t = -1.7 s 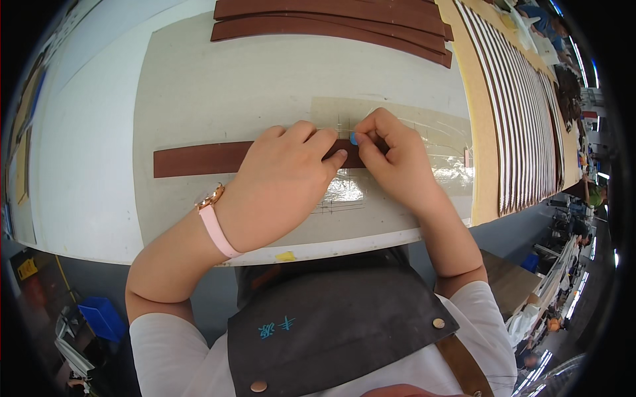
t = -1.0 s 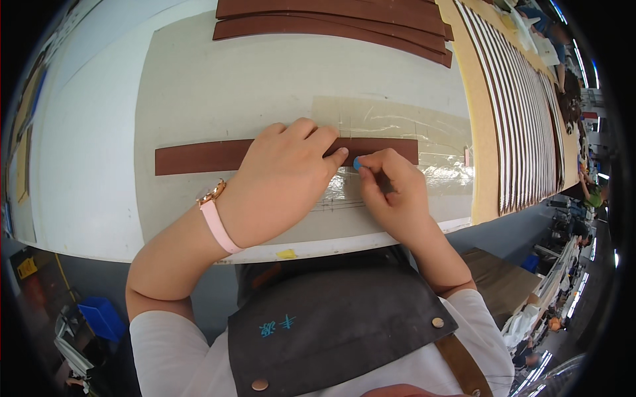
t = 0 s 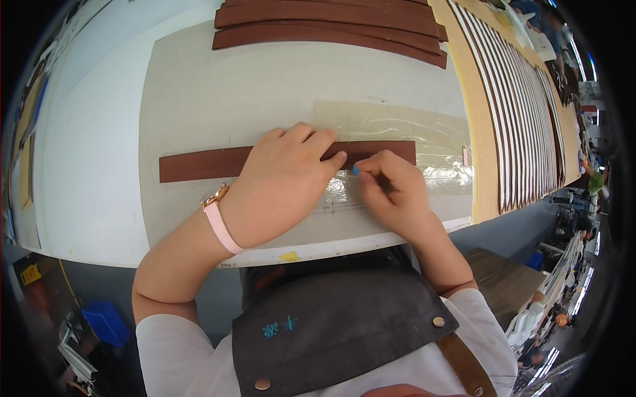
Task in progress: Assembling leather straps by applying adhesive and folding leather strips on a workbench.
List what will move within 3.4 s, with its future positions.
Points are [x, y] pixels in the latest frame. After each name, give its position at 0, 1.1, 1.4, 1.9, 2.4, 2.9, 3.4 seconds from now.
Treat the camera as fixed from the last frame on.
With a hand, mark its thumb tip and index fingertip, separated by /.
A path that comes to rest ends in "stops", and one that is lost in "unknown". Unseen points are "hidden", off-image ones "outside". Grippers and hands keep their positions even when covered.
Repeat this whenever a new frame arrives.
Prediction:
folded brown leather strap: [288, 159] [304, 148] [361, 18] [339, 4] outside outside outside
small blue oval chalk: [356, 170] [429, 107] stops
left hand: [308, 177]/[336, 157] [286, 143]/[293, 133] [331, 7]/[344, 6] [327, 13]/outside outside outside outside
right hand: [367, 174]/[365, 170] [431, 141]/[462, 106] [424, 141]/[457, 104] [418, 145]/[443, 106] [416, 142]/[434, 108] [417, 138]/[434, 106] [417, 133]/[433, 103]

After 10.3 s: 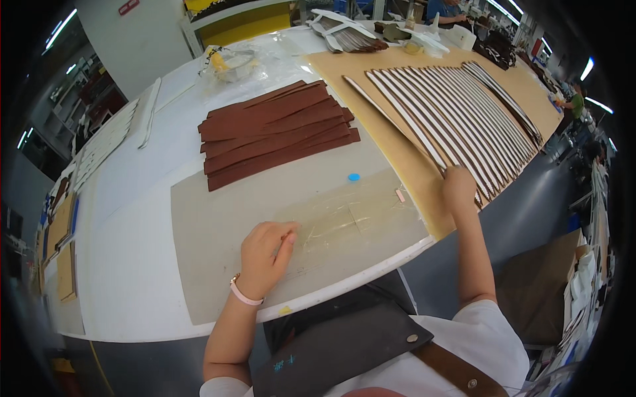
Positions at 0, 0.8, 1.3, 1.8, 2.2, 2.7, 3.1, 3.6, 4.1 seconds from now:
pointed brown strap with white lining: [400, 122] [350, 297] [299, 249] [296, 238] [294, 238] [280, 244] [294, 237] [312, 230] [316, 226]
left hand: [293, 239]/[294, 229] [249, 278]/[250, 246] [238, 293]/[223, 262] [189, 272]/[189, 248] [175, 274]/[175, 249] [170, 287]/[169, 265] [178, 280]/[177, 261] [313, 238]/[333, 223] [328, 235]/[342, 224]
right hand: [450, 175]/[450, 174] [471, 237]/[490, 236] [357, 240]/[359, 217] [366, 233]/[369, 211] [367, 233]/[370, 213] unknown

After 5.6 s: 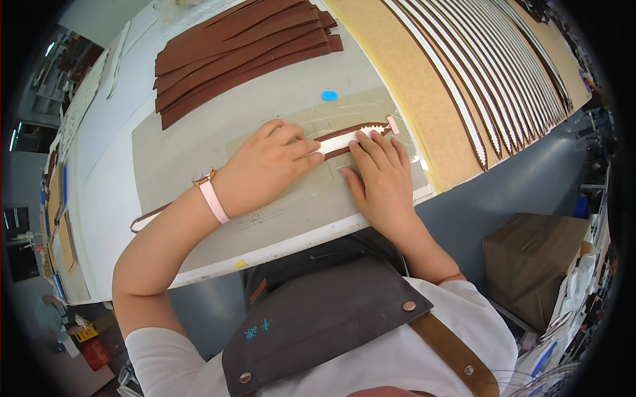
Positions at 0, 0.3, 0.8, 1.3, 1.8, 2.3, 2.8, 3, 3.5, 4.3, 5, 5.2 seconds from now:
pointed brown strap with white lining: [260, 171] [259, 171] [260, 172] [247, 175] [245, 181] [239, 186] [237, 185] [237, 184] [234, 186] [229, 188] stops
left hand: [295, 170]/[319, 154] [294, 169]/[318, 155] [293, 168]/[319, 155] [286, 171]/[316, 159] [291, 178]/[324, 161] [260, 195]/[275, 167] [294, 178]/[305, 153] [296, 176]/[306, 157] [291, 174]/[315, 158] [287, 176]/[310, 160] [272, 170]/[284, 158] [275, 170]/[285, 161]
right hand: [348, 171]/[354, 143] [356, 180]/[365, 149] [349, 159]/[348, 129] [332, 156]/[326, 140] [333, 158]/[325, 139] [333, 156]/[328, 135] [332, 157]/[324, 135] [334, 158]/[325, 135] [335, 158]/[322, 133] [342, 176]/[329, 157] [335, 183]/[329, 158] [333, 184]/[329, 156]

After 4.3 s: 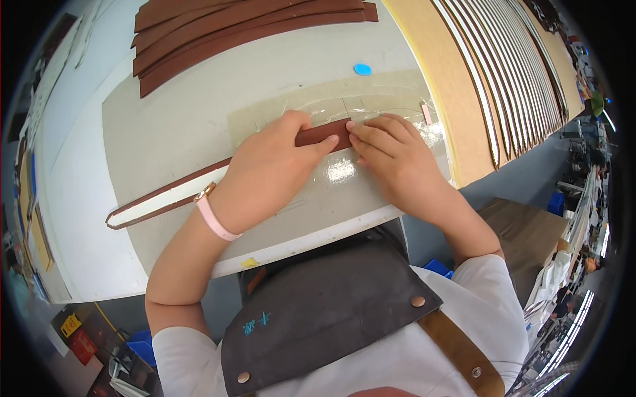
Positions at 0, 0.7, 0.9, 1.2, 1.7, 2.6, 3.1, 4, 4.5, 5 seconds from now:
pointed brown strap with white lining: [231, 171] [228, 172] [228, 172] [226, 173] [222, 176] [219, 183] [208, 188] [219, 172] [221, 174] [225, 173]
left hand: [304, 157]/[333, 140] [285, 149]/[299, 135] [288, 150]/[300, 138] [288, 149]/[296, 138] [287, 142]/[290, 138] [302, 159]/[298, 135] [292, 141]/[304, 125] [263, 148]/[295, 118] [290, 162]/[303, 133] [293, 162]/[300, 129]
right hand: [366, 162]/[355, 139] [358, 168]/[355, 140] [354, 169]/[355, 137] [315, 183]/[315, 144] [306, 190]/[320, 136] [352, 145]/[358, 118] [352, 107]/[339, 148] [369, 150]/[364, 133] [357, 156]/[351, 134] [359, 159]/[353, 139]

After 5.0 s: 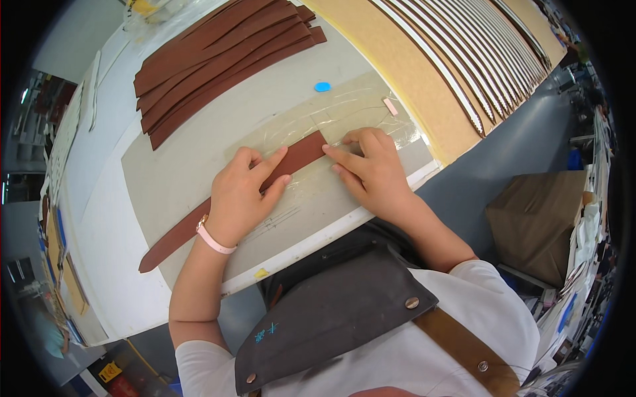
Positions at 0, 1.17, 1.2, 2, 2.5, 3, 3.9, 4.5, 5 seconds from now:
small blue oval chalk: [322, 87] [322, 87] [322, 87] [290, 118] [274, 161] stops
pointed brown strap with white lining: [229, 198] [222, 204] [223, 204] [220, 210] stops
left hand: [285, 181]/[284, 151] [257, 197]/[265, 176] [255, 197]/[264, 177] [247, 202]/[266, 178] stops
right hand: [341, 165]/[329, 149] [342, 167]/[331, 149] [343, 165]/[332, 147] [291, 110]/[287, 111] [272, 152]/[272, 148] [266, 156]/[269, 151] [271, 157]/[273, 156] stops

